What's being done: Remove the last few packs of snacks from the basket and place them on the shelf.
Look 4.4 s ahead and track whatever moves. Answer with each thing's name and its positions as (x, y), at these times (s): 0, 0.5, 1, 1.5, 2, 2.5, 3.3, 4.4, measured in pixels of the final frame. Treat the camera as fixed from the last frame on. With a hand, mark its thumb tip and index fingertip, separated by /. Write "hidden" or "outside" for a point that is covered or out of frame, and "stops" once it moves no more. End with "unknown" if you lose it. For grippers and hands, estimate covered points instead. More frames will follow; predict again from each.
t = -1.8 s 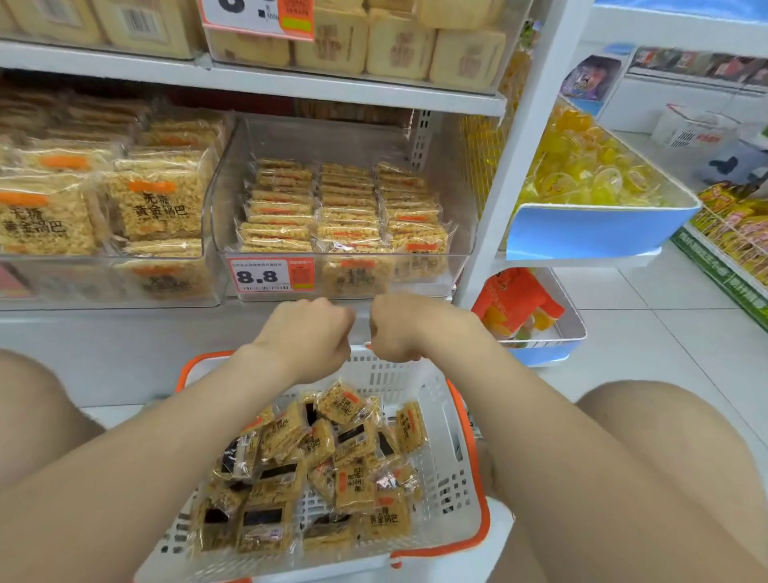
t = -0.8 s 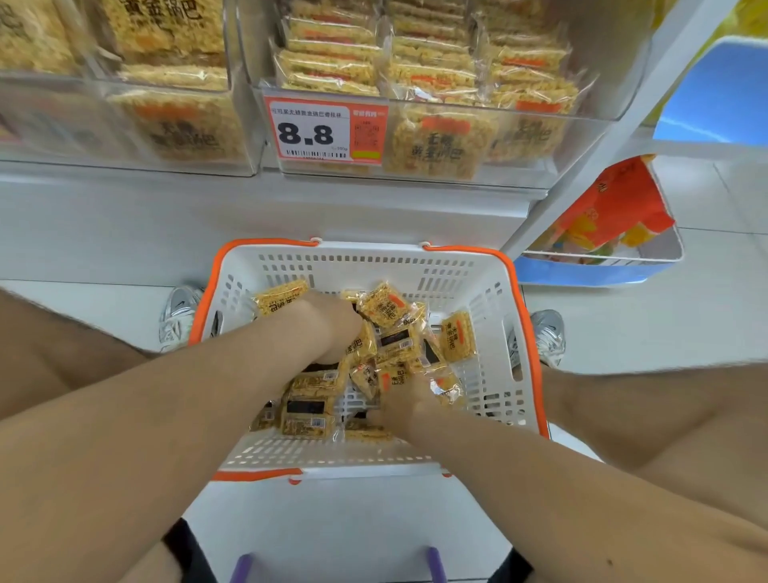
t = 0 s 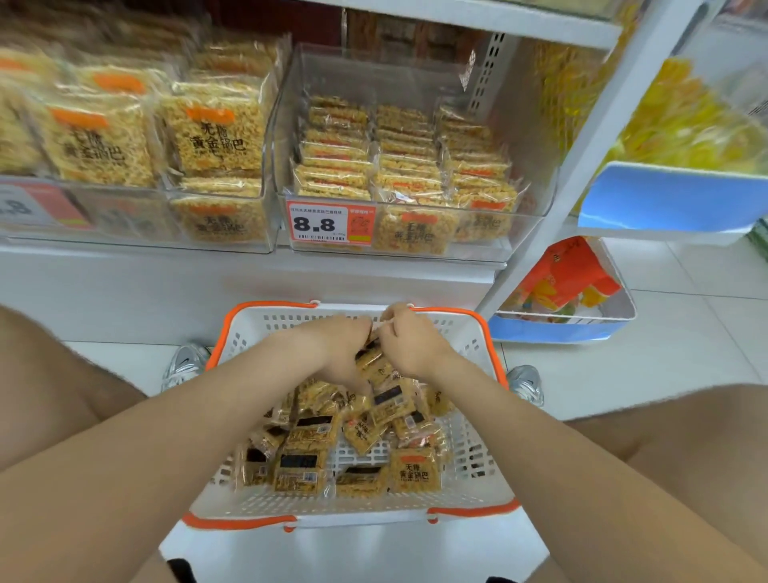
rice cracker pack with orange label: (373, 349) (387, 236) (421, 134) (463, 143) (513, 150) (508, 168) (487, 207) hidden
left hand: (371, 389)/(362, 345) (388, 230)/(372, 251) (387, 130)/(384, 108) (404, 133)/(401, 120) (443, 199)/(460, 170) (419, 203)/(424, 200) (386, 218)/(411, 212) (403, 208)/(398, 208)
right hand: (386, 325)/(387, 330) (426, 185)/(436, 215) (443, 137)/(424, 140) (463, 123)/(454, 112) (512, 141)/(507, 123) (514, 140)/(491, 120) (511, 213)/(493, 208) (442, 205)/(449, 185)

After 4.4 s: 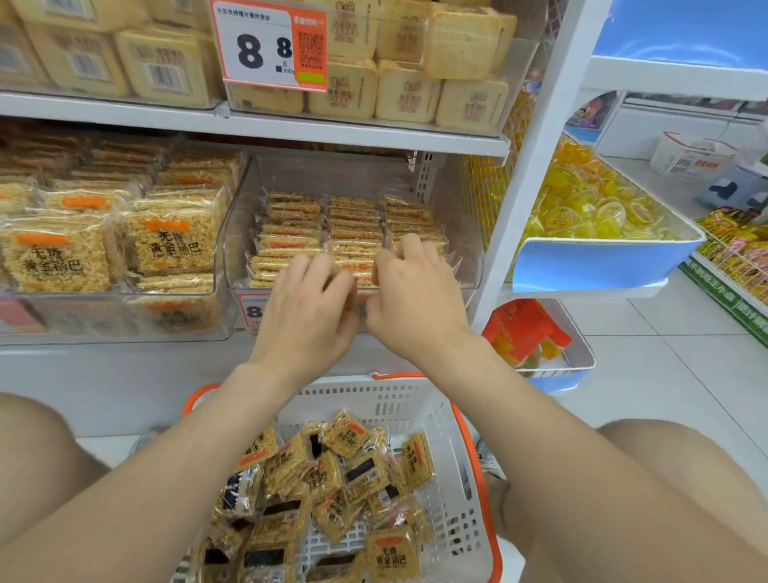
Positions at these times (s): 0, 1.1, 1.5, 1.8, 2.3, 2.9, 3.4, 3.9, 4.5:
rice cracker pack with orange label: (282, 519) (280, 539) (323, 470) (349, 428) (327, 296) (331, 226) (306, 179) (292, 175) (289, 175)
left hand: (344, 299)/(339, 300) (282, 528)/(315, 509) (328, 477)/(337, 460) (335, 417)/(350, 389) (318, 336)/(313, 260) (312, 264)/(289, 197) (269, 258)/(254, 275) (269, 264)/(254, 279) (262, 263)/(252, 273)
right hand: (378, 295)/(384, 276) (359, 469)/(351, 466) (362, 430)/(353, 423) (372, 400)/(359, 368) (332, 282)/(354, 266) (338, 208)/(356, 205) (322, 188)/(330, 176) (316, 173)/(324, 163) (307, 208)/(302, 182)

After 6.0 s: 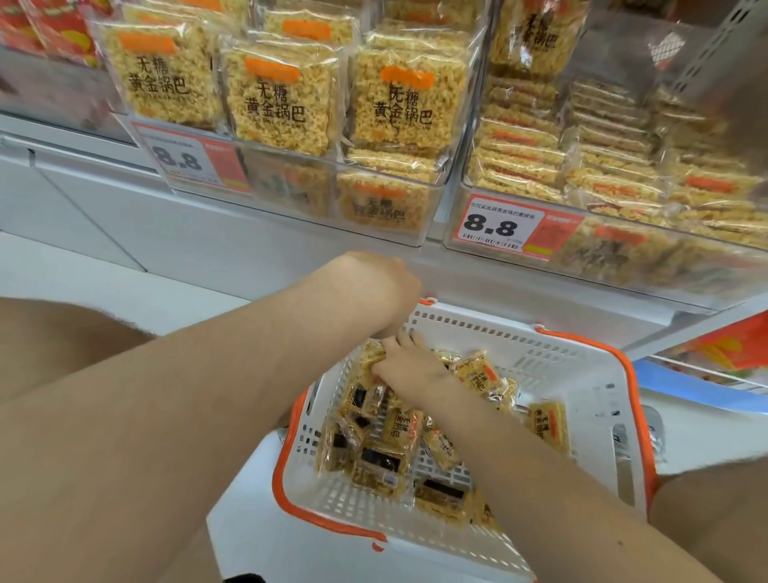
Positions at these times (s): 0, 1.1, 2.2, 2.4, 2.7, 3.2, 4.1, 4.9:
rice cracker pack with orange label: (374, 357) (564, 130) (566, 90) (575, 69) (545, 57) (550, 35) stops
left hand: (373, 302)/(383, 305) (547, 116)/(561, 105) (542, 143)/outside (517, 129)/(525, 14) (496, 109)/(506, 68) (491, 125)/(494, 122) (500, 126)/(504, 107) (385, 358)/(383, 361)
right hand: (394, 379)/(384, 362) (577, 144)/(634, 107) (603, 72)/(596, 78) (620, 60)/(632, 72) (586, 69)/(598, 31) (600, 41)/(608, 27) (568, 84)/(545, 71) (487, 373)/(464, 368)

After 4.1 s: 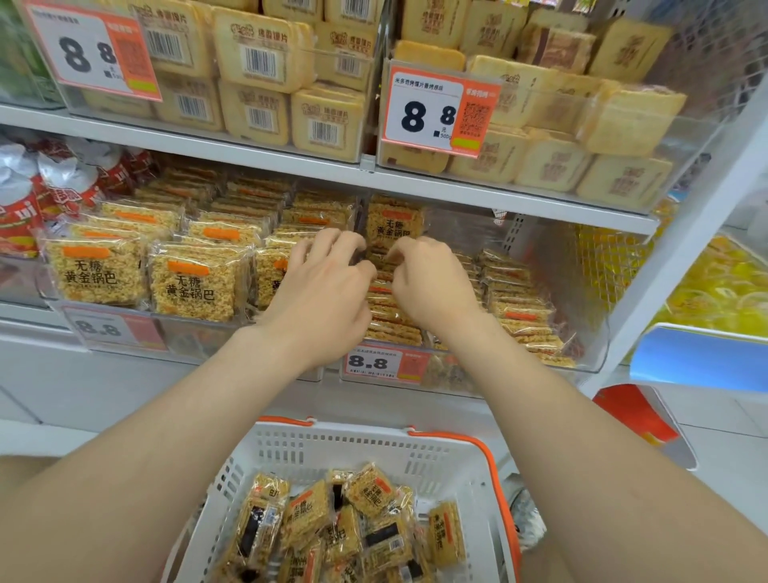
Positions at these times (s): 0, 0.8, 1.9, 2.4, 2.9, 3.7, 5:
rice cracker pack with orange label: (307, 513) (307, 513) (376, 512) (397, 398) (417, 276) (431, 230) (395, 239)
left hand: (359, 298)/(364, 283) (299, 494)/(298, 497) (366, 443)/(371, 448) (409, 302)/(403, 299) (380, 277)/(387, 261) (357, 271)/(360, 247) (363, 273)/(357, 254)
right hand: (406, 265)/(394, 255) (388, 495)/(370, 492) (405, 435)/(406, 442) (372, 372)/(378, 334) (413, 291)/(425, 277) (446, 237)/(466, 240) (426, 255)/(433, 242)

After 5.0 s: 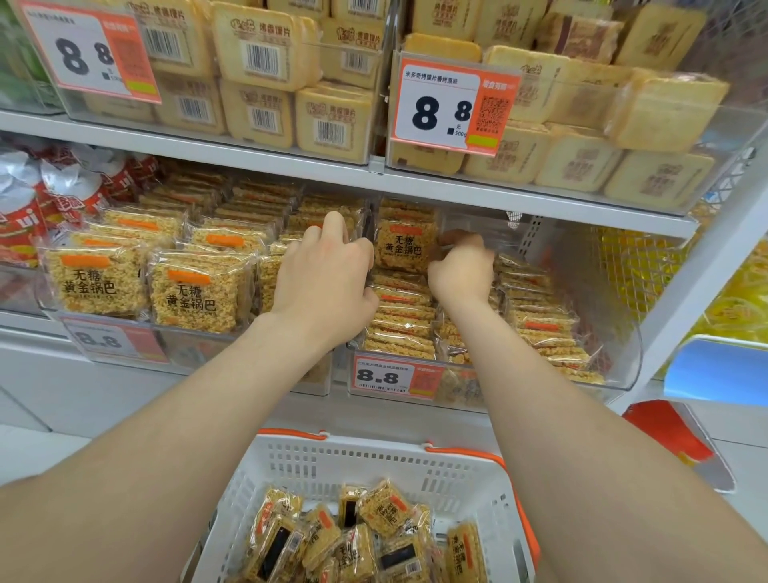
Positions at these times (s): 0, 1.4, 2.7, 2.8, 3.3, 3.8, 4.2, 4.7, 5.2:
rice cracker pack with orange label: (384, 508) (396, 511) (429, 432) (425, 415) (422, 315) (427, 253) (407, 253) (408, 244) (408, 244)
left hand: (372, 280)/(365, 260) (370, 534)/(389, 507) (403, 431)/(423, 393) (402, 415)/(424, 368) (407, 308)/(413, 259) (371, 319)/(360, 307) (370, 320)/(359, 307) (382, 309)/(390, 299) (314, 502)/(320, 498)
right hand: (438, 260)/(445, 246) (468, 494)/(466, 503) (461, 422)/(445, 406) (445, 394)/(434, 376) (446, 302)/(463, 289) (455, 244)/(469, 246) (440, 257)/(450, 256) (431, 277)/(420, 270) (423, 477)/(401, 473)

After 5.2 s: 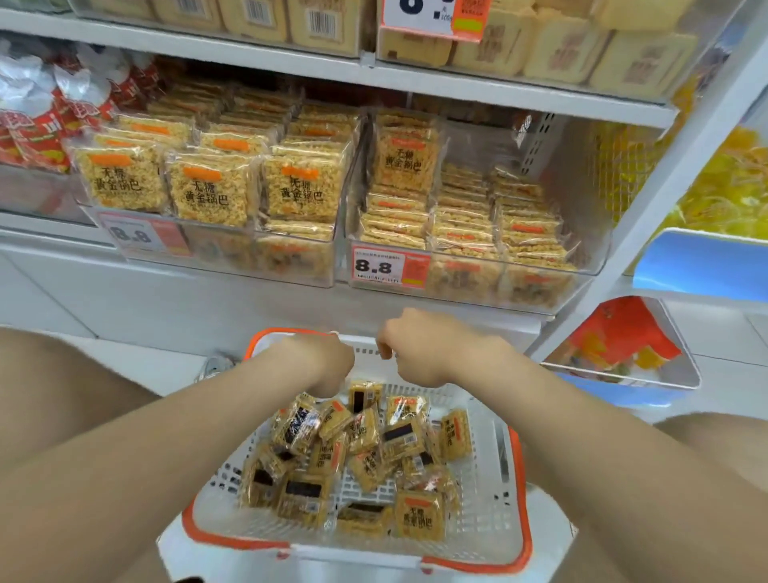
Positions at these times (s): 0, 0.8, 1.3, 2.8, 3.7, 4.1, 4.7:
rice cracker pack with orange label: (296, 422) (295, 436) (317, 428) (422, 169) (413, 174) (404, 171) (394, 166)
left hand: (322, 377)/(328, 378) (297, 431)/(299, 407) (328, 404)/(333, 398) (422, 174)/(405, 158) (363, 161)/(369, 144) (343, 166)/(353, 145) (356, 175)/(361, 169)
right hand: (411, 350)/(393, 351) (363, 373)/(354, 380) (371, 361)/(351, 361) (424, 176)/(430, 181) (435, 170)/(459, 154) (426, 169)/(446, 168) (430, 171)/(440, 170)

